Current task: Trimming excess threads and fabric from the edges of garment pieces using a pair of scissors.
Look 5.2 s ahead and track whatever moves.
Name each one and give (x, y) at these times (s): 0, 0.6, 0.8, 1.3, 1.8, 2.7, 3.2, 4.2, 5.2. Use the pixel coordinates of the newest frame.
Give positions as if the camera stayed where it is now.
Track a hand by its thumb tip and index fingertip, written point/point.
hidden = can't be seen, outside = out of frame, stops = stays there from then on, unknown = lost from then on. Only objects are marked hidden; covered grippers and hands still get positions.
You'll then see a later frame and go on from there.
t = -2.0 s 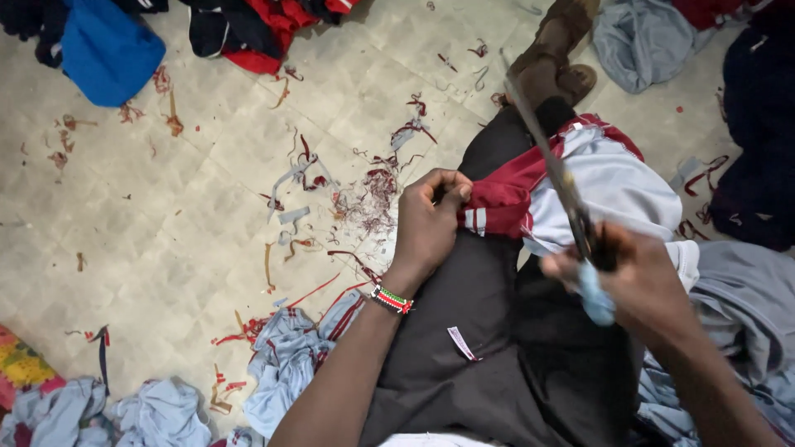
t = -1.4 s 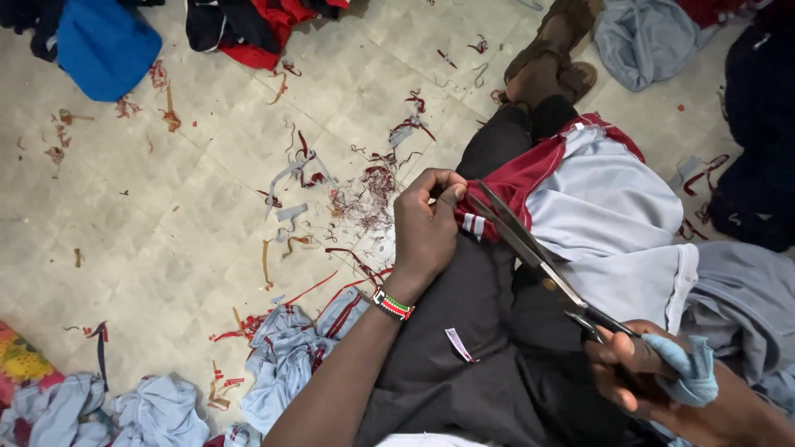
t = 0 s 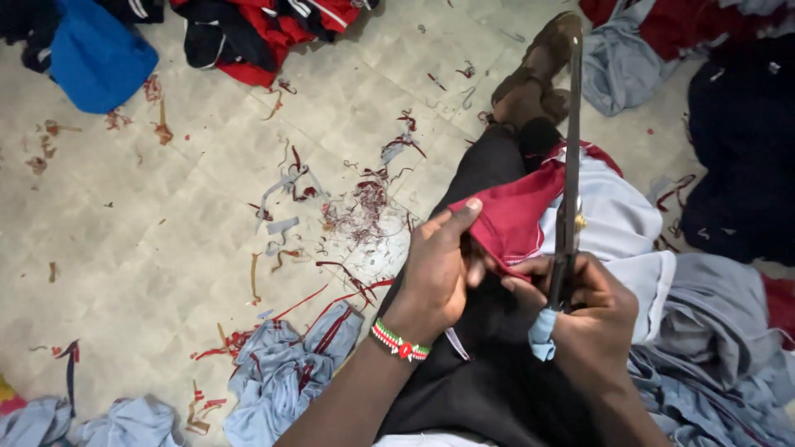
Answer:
large scissors with cloth-wrapped handle: (570, 221) (578, 261) (605, 272) (566, 298) (582, 307) (568, 308) (670, 279) (620, 290) (600, 323)
maroon and pale blue shirt: (584, 217) (575, 214) (590, 210) (584, 217) (576, 222) (586, 227) (605, 234) (599, 232) (599, 222)
left hand: (473, 203)/(487, 215) (488, 239)/(473, 174) (480, 226)/(497, 165) (491, 262)/(513, 234) (511, 264)/(501, 239) (520, 289)/(511, 260) (560, 312)/(577, 283) (552, 273)/(549, 249) (546, 274)/(540, 239)
right hand: (513, 293)/(538, 284) (556, 342)/(577, 334) (571, 348)/(587, 340) (556, 371)/(592, 373) (573, 385)/(617, 388) (553, 392)/(595, 389) (627, 349)/(656, 366) (595, 363)/(614, 358) (582, 400)/(623, 386)

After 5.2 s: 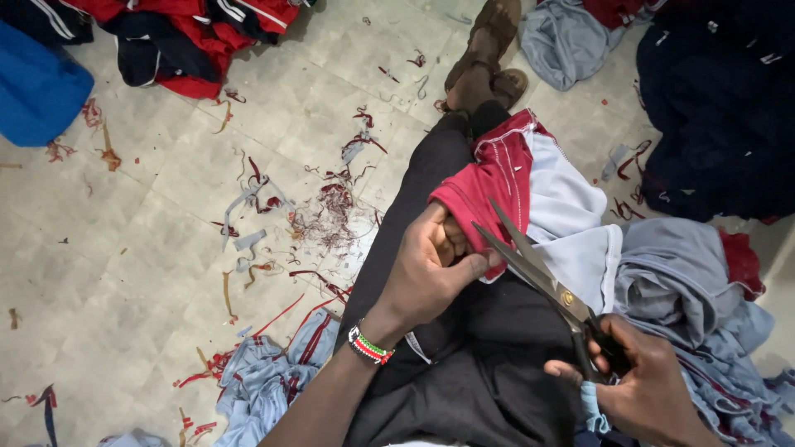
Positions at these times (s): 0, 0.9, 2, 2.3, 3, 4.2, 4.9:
large scissors with cloth-wrapped handle: (563, 299) (553, 299) (560, 309) (556, 306) (541, 303) (601, 237) (701, 247)
maroon and pale blue shirt: (540, 205) (547, 212) (538, 210) (541, 213) (544, 213) (543, 233) (615, 245)
left hand: (497, 263)/(487, 228) (500, 280)/(496, 234) (498, 263)/(492, 238) (501, 277)/(493, 217) (499, 285)/(492, 214) (521, 342)/(501, 349) (652, 365)/(684, 318)
right hand: (554, 377)/(590, 357) (543, 379)/(581, 365) (548, 386)/(592, 386) (545, 384)/(586, 381) (527, 396)/(573, 380) (574, 303)/(593, 289) (627, 307)/(659, 281)

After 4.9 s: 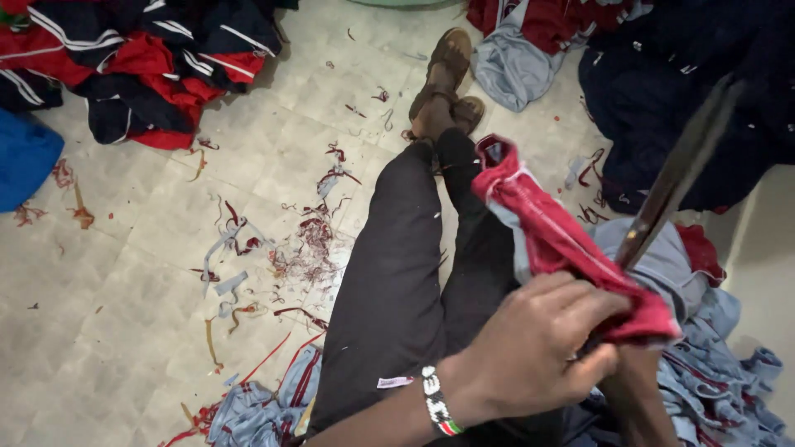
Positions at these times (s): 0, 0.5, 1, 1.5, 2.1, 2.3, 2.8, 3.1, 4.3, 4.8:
large scissors with cloth-wrapped handle: (638, 233) (564, 197) (492, 162) (477, 172) (479, 177) (476, 175) (494, 206) (505, 248) (514, 241) (509, 242)
maroon and pale blue shirt: (559, 242) (660, 217) (451, 225) (452, 217) (459, 211) (459, 208) (468, 212) (479, 205) stops
left hand: (598, 346)/(617, 298) (524, 216)/(546, 206) (363, 195)/(362, 187) (411, 228)/(401, 210) (357, 212)/(360, 203) (439, 217)/(428, 192) (415, 185)/(420, 187) (412, 182)/(417, 182) (312, 214)/(312, 200) (437, 207)/(431, 182)
right hand: (586, 299)/(611, 270) (794, 236)/outside (469, 225)/(494, 218) (451, 236)/(467, 233) (458, 235)/(473, 233) (456, 233)/(473, 235) (514, 253)/(520, 267) (572, 291)/(554, 294) (549, 280)/(549, 295) (547, 276)/(552, 297)

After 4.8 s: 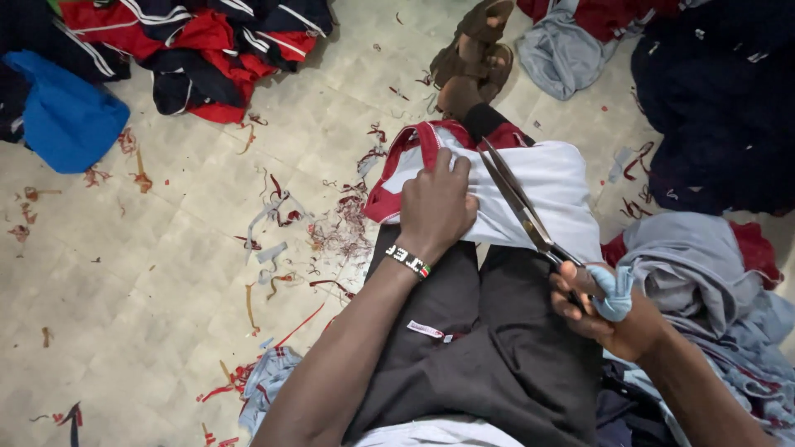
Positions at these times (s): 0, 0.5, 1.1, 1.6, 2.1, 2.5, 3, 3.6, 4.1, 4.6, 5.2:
large scissors with cloth-wrapped handle: (534, 231) (525, 227) (517, 258) (504, 257) (492, 244) (472, 250) (468, 287) (482, 308) (465, 300) (472, 159) (682, 57)
maroon and pale blue shirt: (499, 192) (506, 195) (494, 193) (493, 194) (478, 203) (476, 214) (486, 229) (500, 234) (498, 233) (490, 242) (530, 185)
left hand: (462, 192)/(459, 166) (445, 191)/(439, 187) (417, 197)/(417, 197) (410, 210)/(422, 202) (332, 221)/(330, 234) (363, 212)/(360, 185) (360, 213)/(367, 213) (377, 227)/(384, 222) (375, 219)/(381, 219) (272, 227)/(289, 249) (447, 177)/(443, 151)
right hand: (571, 268)/(575, 289) (567, 270)/(573, 300) (568, 303)/(568, 322) (561, 298)/(543, 300) (511, 300)/(527, 316) (508, 295)/(515, 313) (525, 328)/(532, 357) (539, 351)/(548, 388) (530, 353)/(527, 373) (463, 247)/(496, 229) (641, 127)/(665, 98)

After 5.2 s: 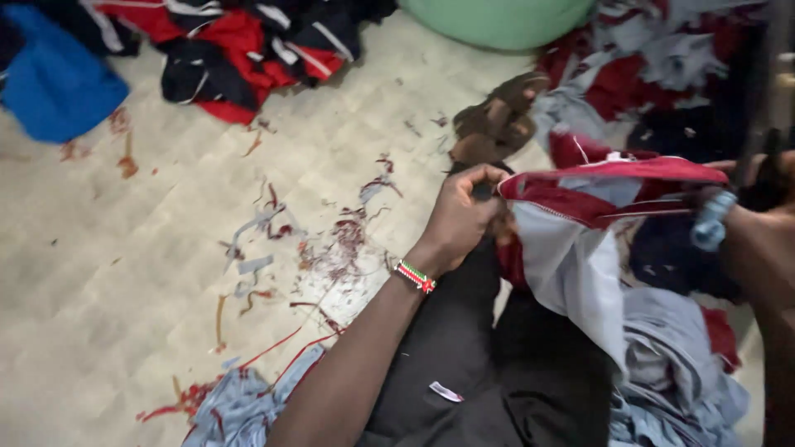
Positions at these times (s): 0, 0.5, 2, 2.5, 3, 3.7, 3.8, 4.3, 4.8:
large scissors with cloth-wrapped handle: (750, 143) (527, 271) (525, 241) (519, 242) (515, 239) (517, 241) (517, 240) (531, 285) (541, 357)
maroon and pale blue shirt: (578, 230) (577, 259) (561, 259) (559, 258) (557, 255) (558, 255) (558, 253) (552, 254) (545, 257)
left hand: (504, 206)/(505, 181) (418, 199)/(435, 194) (444, 253)/(454, 247) (449, 261)/(453, 263) (470, 262)/(472, 244) (492, 272)/(476, 256) (486, 268)/(477, 260) (464, 272)/(469, 272) (451, 275)/(454, 279)
right hand: (697, 199)/(725, 176) (512, 336)/(544, 336) (504, 311)/(528, 313) (505, 311)/(525, 312) (503, 312)/(523, 311) (505, 312)/(524, 310) (505, 312)/(524, 311) (533, 372)/(549, 363) (599, 442)/outside

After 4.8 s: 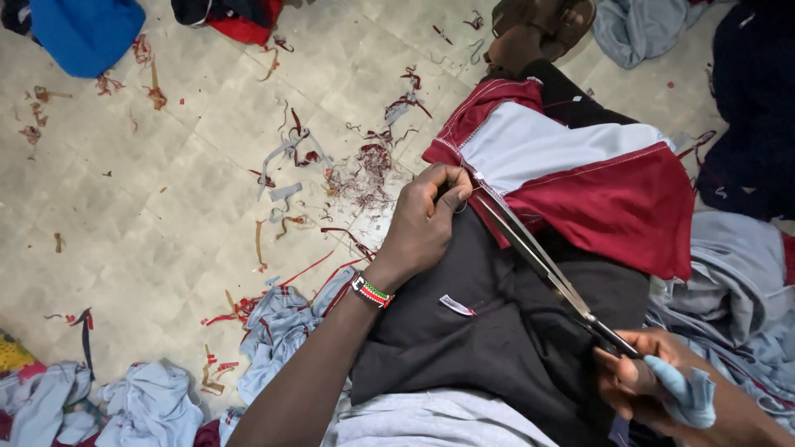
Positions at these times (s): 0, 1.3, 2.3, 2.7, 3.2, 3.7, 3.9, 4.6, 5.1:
large scissors with cloth-wrapped handle: (559, 283) (519, 251) (545, 278) (553, 286) (553, 297) (542, 293) (535, 285) (524, 299) (537, 318)
maroon and pale blue shirt: (571, 176) (573, 188) (586, 201) (590, 205) (587, 204) (583, 199) (582, 199) (565, 196) (565, 196)
left hand: (461, 194)/(464, 198) (448, 191)/(451, 193) (442, 151)/(452, 153) (340, 149)/(339, 131) (464, 188)/(474, 183) (456, 193)/(463, 192) (453, 192)/(461, 190) (419, 180)/(424, 174) (415, 177)/(423, 142)
right hand: (614, 364)/(615, 379) (579, 315)/(575, 345) (608, 374)/(594, 373) (606, 386)/(595, 379) (621, 390)/(595, 385) (608, 389)/(585, 389) (594, 389)/(572, 391) (562, 381)/(558, 388) (548, 399)/(586, 386)

